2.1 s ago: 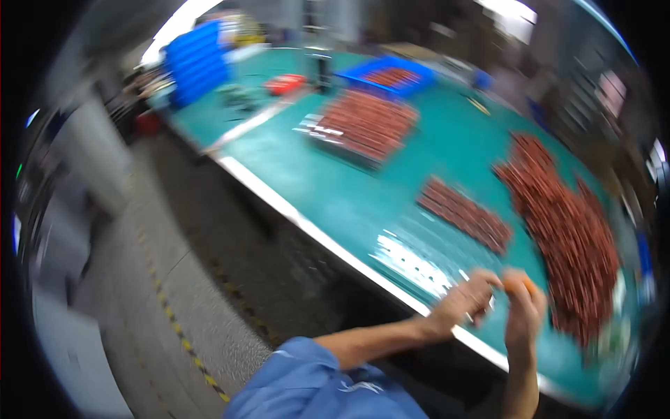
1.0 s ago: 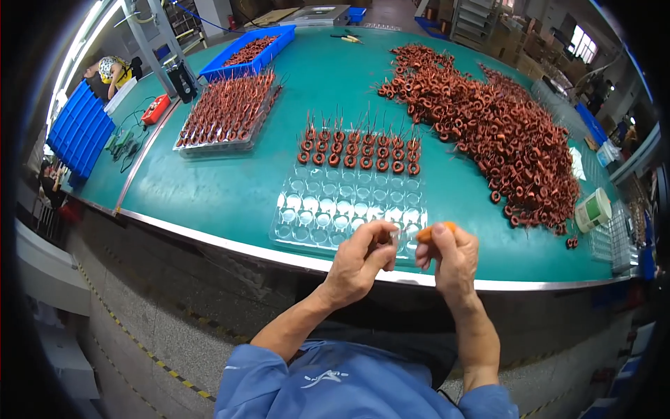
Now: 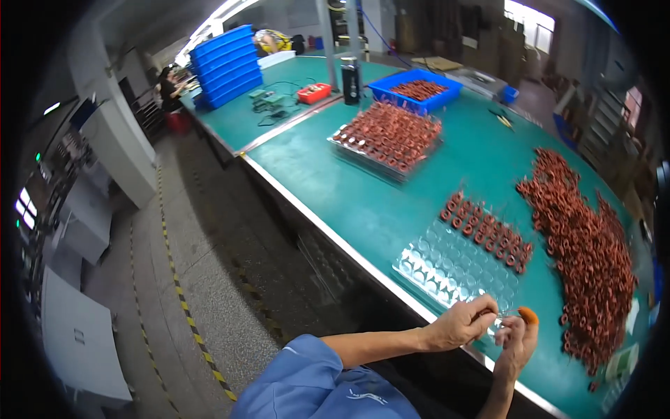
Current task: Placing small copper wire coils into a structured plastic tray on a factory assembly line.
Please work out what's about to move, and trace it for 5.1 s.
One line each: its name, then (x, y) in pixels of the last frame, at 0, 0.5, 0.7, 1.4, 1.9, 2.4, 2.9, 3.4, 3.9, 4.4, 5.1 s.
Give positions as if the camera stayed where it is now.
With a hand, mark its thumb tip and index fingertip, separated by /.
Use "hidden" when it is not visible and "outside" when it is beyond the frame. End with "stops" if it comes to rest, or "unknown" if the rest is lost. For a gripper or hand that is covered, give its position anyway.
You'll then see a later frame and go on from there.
copper wire ring coil: (488, 317) (493, 325) (495, 331) (486, 317) (477, 318) (470, 292) (434, 222) stops
copper wire ring coil: hidden hidden hidden hidden hidden hidden hidden hidden (579, 230) (492, 312) (477, 318)
left hand: (491, 319)/(493, 318) (490, 336)/(491, 322) (483, 346)/(490, 333) (480, 326)/(492, 311) (478, 322)/(483, 320) (466, 310)/(467, 289) (458, 307)/(463, 298) (455, 306)/(459, 299) (453, 305)/(456, 301) (494, 301)/(500, 300) (483, 319)/(481, 319)
right hand: (520, 317)/(518, 311) (514, 316)/(507, 322) (509, 324)/(504, 330) (499, 320)/(498, 317) (492, 317)/(493, 311) (482, 296)/(485, 292) (441, 215)/(443, 214) (554, 228)/(564, 207) (578, 232)/(583, 225) (489, 325)/(501, 291) (500, 328)/(504, 319)

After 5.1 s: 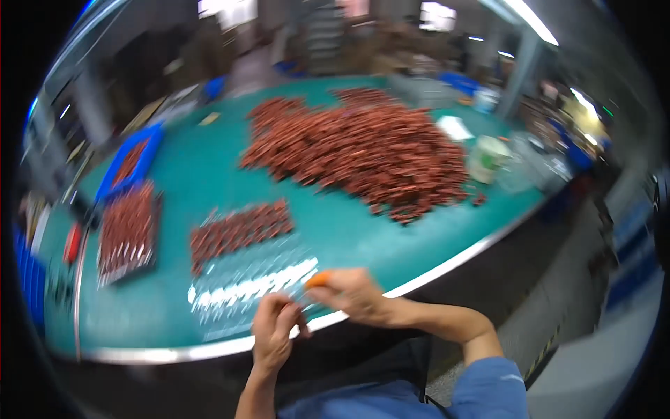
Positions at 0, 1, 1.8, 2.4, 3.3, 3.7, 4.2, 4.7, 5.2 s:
copper wire ring coil: (287, 309) hidden (278, 311) (296, 316) (291, 320) (308, 311) (311, 316) (305, 321) (308, 320)
left hand: (291, 305)/(293, 304) (286, 302)/(295, 297) (293, 311)/(291, 295) (307, 316)/(301, 303) (292, 316)/(302, 309) (314, 318)/(307, 301) (326, 325)/(310, 305) (315, 327)/(307, 308) (316, 323)/(308, 296)
right hand: (313, 295)/(311, 283) (304, 315)/(307, 304) (325, 276)/(314, 272) (322, 287)/(317, 301) (320, 290)/(317, 286) (321, 300)/(322, 305) (322, 307)/(329, 306) (320, 310)/(322, 313) (320, 306)/(322, 309)

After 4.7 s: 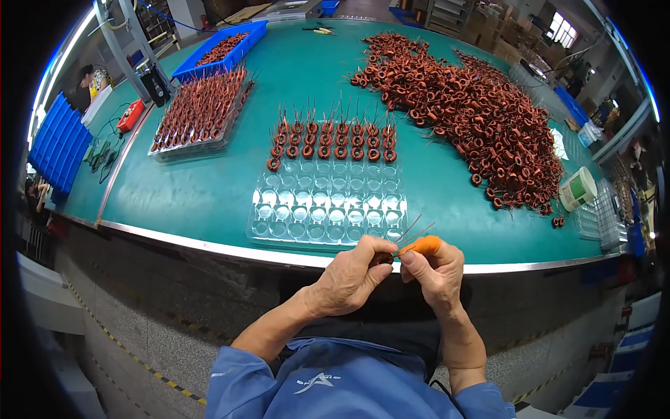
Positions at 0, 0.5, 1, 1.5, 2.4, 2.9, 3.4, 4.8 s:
copper wire ring coil: (383, 259) (383, 259) (363, 242) (318, 175) (290, 164) stops
copper wire ring coil: hidden hidden hidden hidden hidden (445, 83) (404, 172) (386, 241)
left hand: (388, 269)/(389, 245) (390, 265)/(392, 233) (371, 242)/(375, 231) (325, 229)/(313, 207) (319, 228)/(321, 219) (319, 226)/(321, 220) (371, 218)/(366, 192) (391, 219)/(400, 226)
right hand: (406, 253)/(403, 257) (404, 249)/(401, 253) (394, 223)/(383, 236) (331, 162)/(330, 162) (414, 85)/(419, 70) (444, 82)/(447, 81) (410, 171)/(413, 158) (394, 231)/(398, 230)

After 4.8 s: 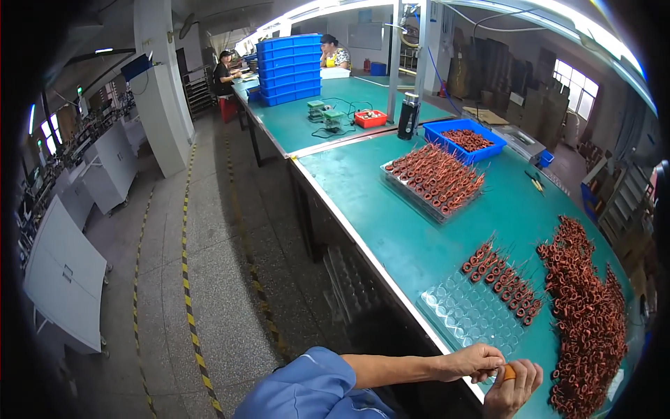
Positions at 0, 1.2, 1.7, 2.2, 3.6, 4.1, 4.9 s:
copper wire ring coil: (492, 370) (498, 374) (476, 368) (481, 371) hidden (480, 375) (478, 371)
left hand: (503, 360)/(501, 368) (498, 373)/(507, 366) (486, 358)/(478, 373) (487, 377)/(494, 368) (484, 397)/(490, 389) (473, 388)/(479, 376) (479, 373)/(485, 368)
right hand: (507, 366)/(510, 366) (515, 372)/(504, 373) (510, 367)/(505, 363) (509, 369)/(503, 369) (498, 377)/(489, 382) (490, 387)/(488, 390) (487, 374)/(491, 362)

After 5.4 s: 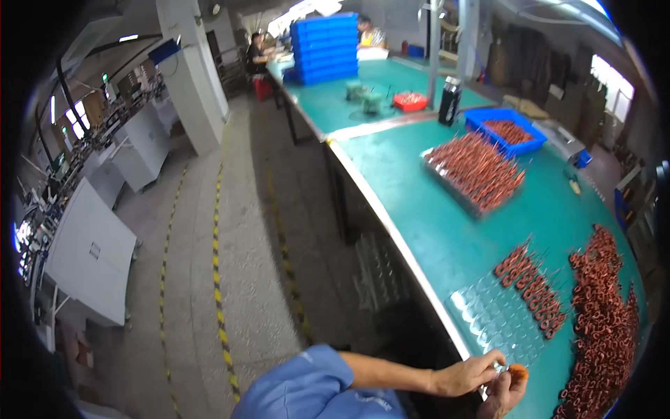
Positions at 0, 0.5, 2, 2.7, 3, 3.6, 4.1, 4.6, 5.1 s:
copper wire ring coil: (494, 369) (462, 260) (511, 289) stops
left hand: (496, 368)/(503, 360) (468, 269)/(469, 269) (514, 284)/(511, 281) (496, 253)/(496, 253) (500, 256)/(500, 258) (500, 231)/(500, 230) (492, 217)/(492, 218) (493, 219)/(493, 220) (467, 218)/(467, 221)
right hand: (505, 370)/(510, 363) (508, 390)/(517, 383) (513, 392)/(516, 387) (519, 407)/(523, 402) (518, 401)/(523, 398) (518, 404)/(523, 404) (561, 373)/(567, 363) (597, 350)/(600, 345) (596, 358)/(603, 347)

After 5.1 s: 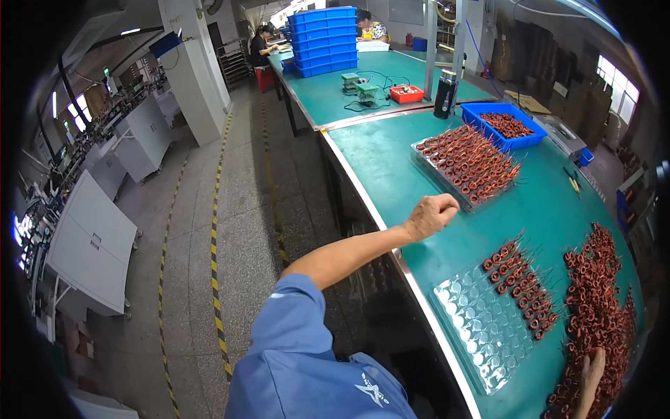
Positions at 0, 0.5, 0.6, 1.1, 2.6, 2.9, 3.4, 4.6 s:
copper wire ring coil: hidden (588, 353) (591, 359) (564, 384) (504, 383) (506, 389) (501, 370) (488, 362)
left hand: (455, 209)/(455, 212) (401, 271)/(402, 274) (410, 286)/(412, 288) (520, 374)/(524, 376) (505, 389)/(517, 384) (508, 394)/(518, 393) (515, 369)/(514, 376) (491, 371)/(504, 357)
right hand: (590, 361)/(598, 351) (589, 355)/(591, 355) (594, 360)/(595, 361) (596, 373)/(591, 368) (526, 383)/(530, 373) (529, 387)/(532, 381) (522, 386)/(525, 382) (510, 374)/(499, 367)

